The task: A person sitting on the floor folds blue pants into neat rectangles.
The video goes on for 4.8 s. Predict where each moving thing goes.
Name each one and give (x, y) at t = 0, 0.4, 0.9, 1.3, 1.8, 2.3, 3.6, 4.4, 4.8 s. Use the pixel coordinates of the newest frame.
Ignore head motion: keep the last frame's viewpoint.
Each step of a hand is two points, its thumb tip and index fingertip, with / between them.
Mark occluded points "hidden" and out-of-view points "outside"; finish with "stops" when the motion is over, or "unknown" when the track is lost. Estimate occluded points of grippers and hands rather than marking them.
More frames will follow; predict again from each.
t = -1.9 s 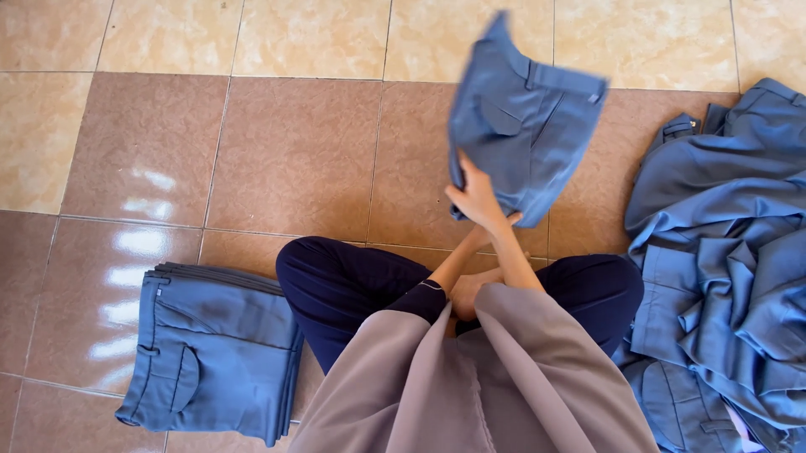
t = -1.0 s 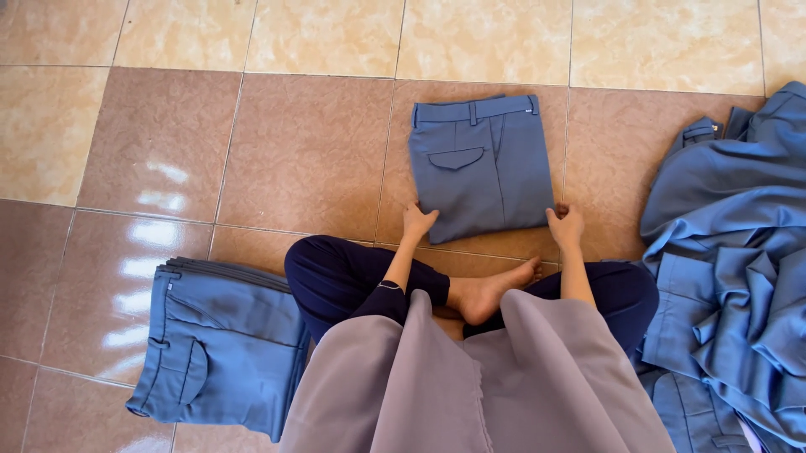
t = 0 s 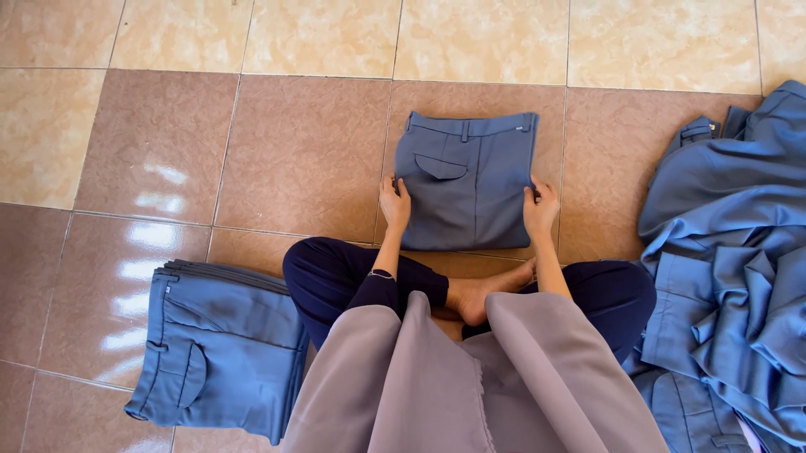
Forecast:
blue pants: (465, 181) (461, 181) (461, 185) (465, 197) (471, 189) (395, 185) (178, 364) (222, 350) (223, 348)
left hand: (399, 180)/(396, 175) (407, 194)/(391, 189) (413, 197)/(394, 192) (426, 192)/(414, 197) (421, 173)/(409, 179) (329, 197)/(322, 200) (127, 433)/(154, 429) (241, 395)/(196, 422) (248, 348)/(217, 359)
right hand: (528, 188)/(532, 176) (515, 193)/(528, 186) (509, 199)/(523, 196) (516, 182)/(527, 190) (514, 178)/(522, 180) (446, 168)/(459, 157) (179, 305)/(200, 297) (269, 302)/(244, 274) (245, 347)/(228, 325)

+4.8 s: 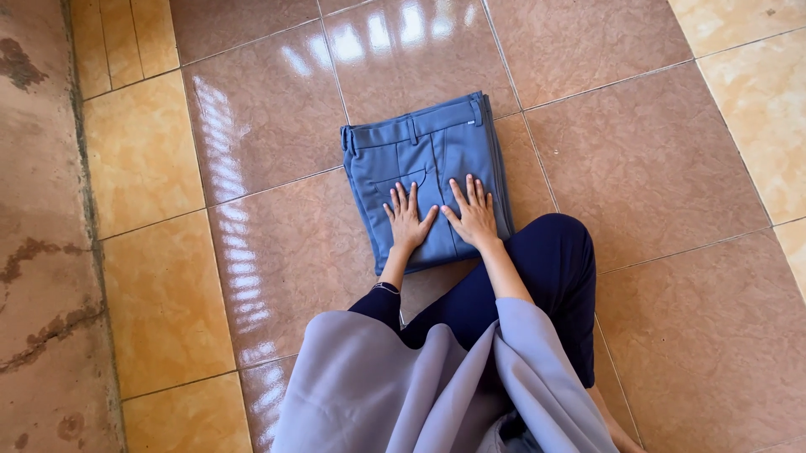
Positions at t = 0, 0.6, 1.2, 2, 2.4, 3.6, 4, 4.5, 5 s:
left hand: (438, 208)/(414, 182) (439, 207)/(416, 183) (481, 200)/(464, 166) (681, 338)/(699, 296) (731, 432)/(766, 398) outside outside outside outside
right hand: (442, 207)/(451, 179) (444, 208)/(453, 180) (501, 189)/(518, 160) (737, 387)/(783, 382) outside outside outside outside outside

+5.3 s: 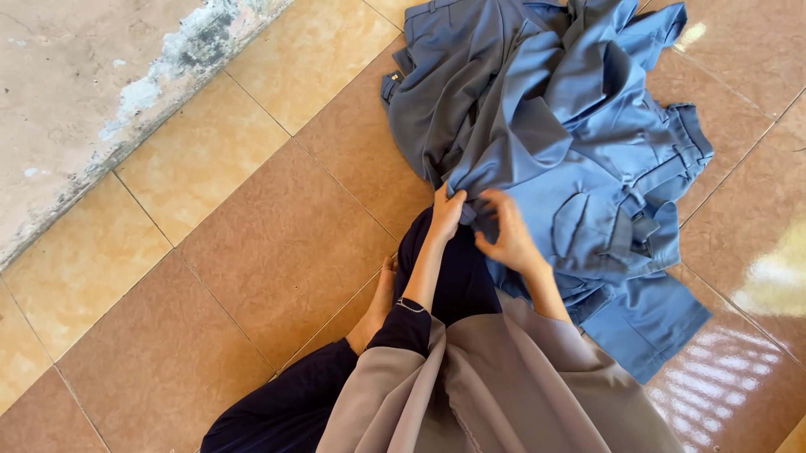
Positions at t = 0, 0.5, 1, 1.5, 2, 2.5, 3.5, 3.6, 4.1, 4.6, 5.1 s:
blue pants: (567, 151) (551, 140) (505, 159) (355, 196) (257, 272) (267, 262) (254, 278) (254, 278) (287, 255) (299, 261) (277, 252)
left hand: (465, 198)/(466, 188) (500, 227)/(490, 200) (440, 229)/(425, 165) (334, 262)/(285, 223) (274, 316)/(215, 311) (312, 300)/(268, 295) (163, 339)/(167, 354) (191, 321)/(151, 363) (295, 306)/(265, 286) (325, 291)/(320, 281) (209, 321)/(217, 317)
right hand: (480, 236)/(485, 193) (514, 192)/(528, 164) (456, 206)/(469, 202) (327, 243)/(340, 242) (258, 258)/(252, 233) (313, 280)/(316, 247) (365, 216)/(345, 207) (352, 229)/(336, 223) (345, 280)/(349, 272) (327, 279)/(319, 244) (342, 204)/(341, 196)

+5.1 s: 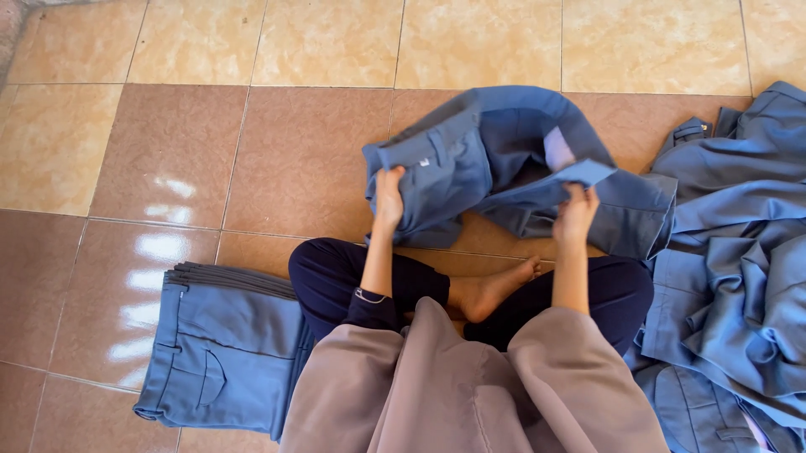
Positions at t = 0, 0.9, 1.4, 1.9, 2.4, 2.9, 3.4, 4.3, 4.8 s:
blue pants: (497, 170) (509, 196) (508, 199) (506, 203) (500, 180) (484, 190) (450, 173) (443, 177) (445, 163)
left hand: (399, 166)/(397, 167) (443, 187)/(418, 187) (441, 194)/(417, 188) (420, 186)/(406, 172) (469, 164)/(451, 190) (408, 146)/(412, 173) (338, 158)/(332, 130) (299, 168)/(297, 135) (288, 181)/(290, 143)
right hand: (566, 184)/(573, 177) (472, 209)/(470, 208) (573, 194)/(556, 193) (553, 194)/(552, 188) (492, 151)/(490, 137) (457, 185)/(446, 157) (489, 189)/(496, 182) (483, 215)/(488, 208) (610, 164)/(639, 147)

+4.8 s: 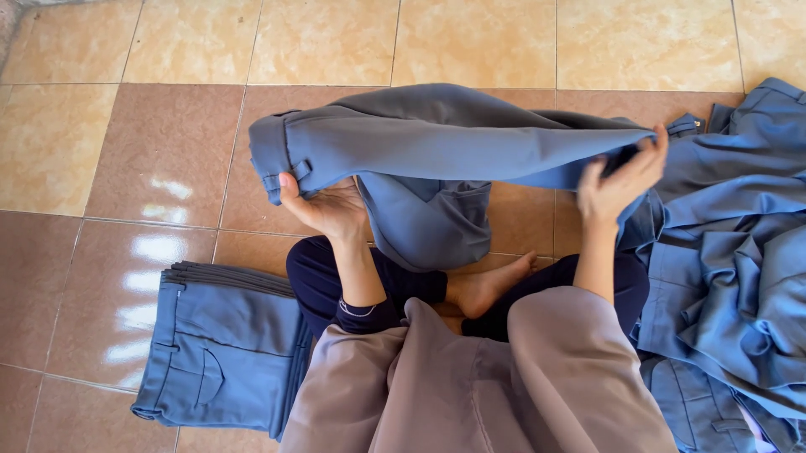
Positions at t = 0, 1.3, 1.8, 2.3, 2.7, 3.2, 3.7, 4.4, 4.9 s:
blue pants: (441, 157) (432, 180) (444, 163) (472, 173) (472, 180) (470, 180) (468, 178) (442, 164) (438, 185)
left hand: (285, 176)/(286, 137) (303, 168)/(298, 135) (269, 155)/(285, 137) (309, 159)/(315, 155) (375, 194)/(357, 184) (461, 240)/(464, 226) (423, 209)/(418, 196) (412, 149)/(416, 155) (404, 147)/(409, 158)
right hand: (604, 158)/(632, 141) (441, 261)/(444, 240) (598, 137)/(596, 139) (551, 208)/(552, 208) (534, 212)/(536, 208) (536, 213)/(537, 208) (531, 204)/(535, 203) (583, 160)/(586, 157) (496, 198)/(504, 194)

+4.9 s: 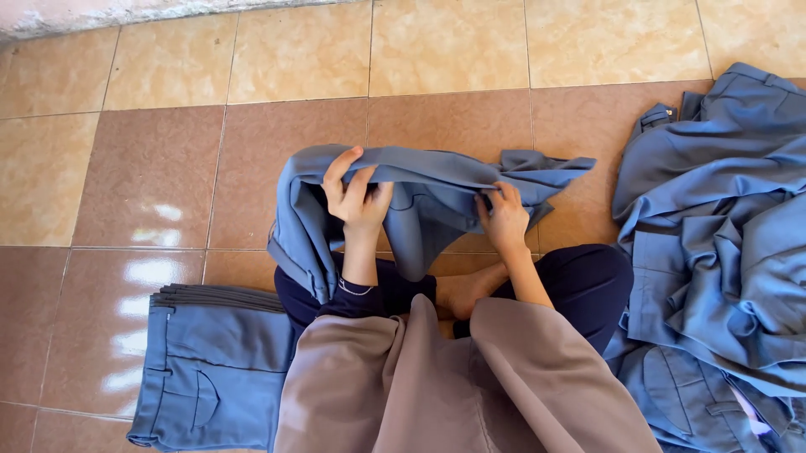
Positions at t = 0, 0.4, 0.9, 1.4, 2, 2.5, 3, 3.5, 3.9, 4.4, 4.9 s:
blue pants: (416, 189) (410, 186) (404, 187) (395, 190) (402, 186) (406, 189) (391, 190) (414, 170) (413, 181) (448, 169) (424, 109)
left hand: (375, 154)/(380, 164) (353, 147)/(358, 161) (337, 149)/(342, 164) (326, 149)/(330, 164) (313, 140)/(313, 150) (321, 139)/(321, 146) (295, 141)/(296, 147) (290, 141)/(285, 142) (294, 144)/(293, 154) (299, 136)/(284, 140) (278, 194)/(280, 170)
right hand: (477, 198)/(484, 193) (519, 179)/(520, 180) (480, 200)/(481, 199) (454, 215)/(453, 211) (560, 186)/(561, 190) (507, 212)/(511, 212) (518, 228)/(522, 225) (618, 170)/(615, 169) (592, 178)/(594, 174) (638, 152)/(632, 140) (617, 170)/(625, 160)

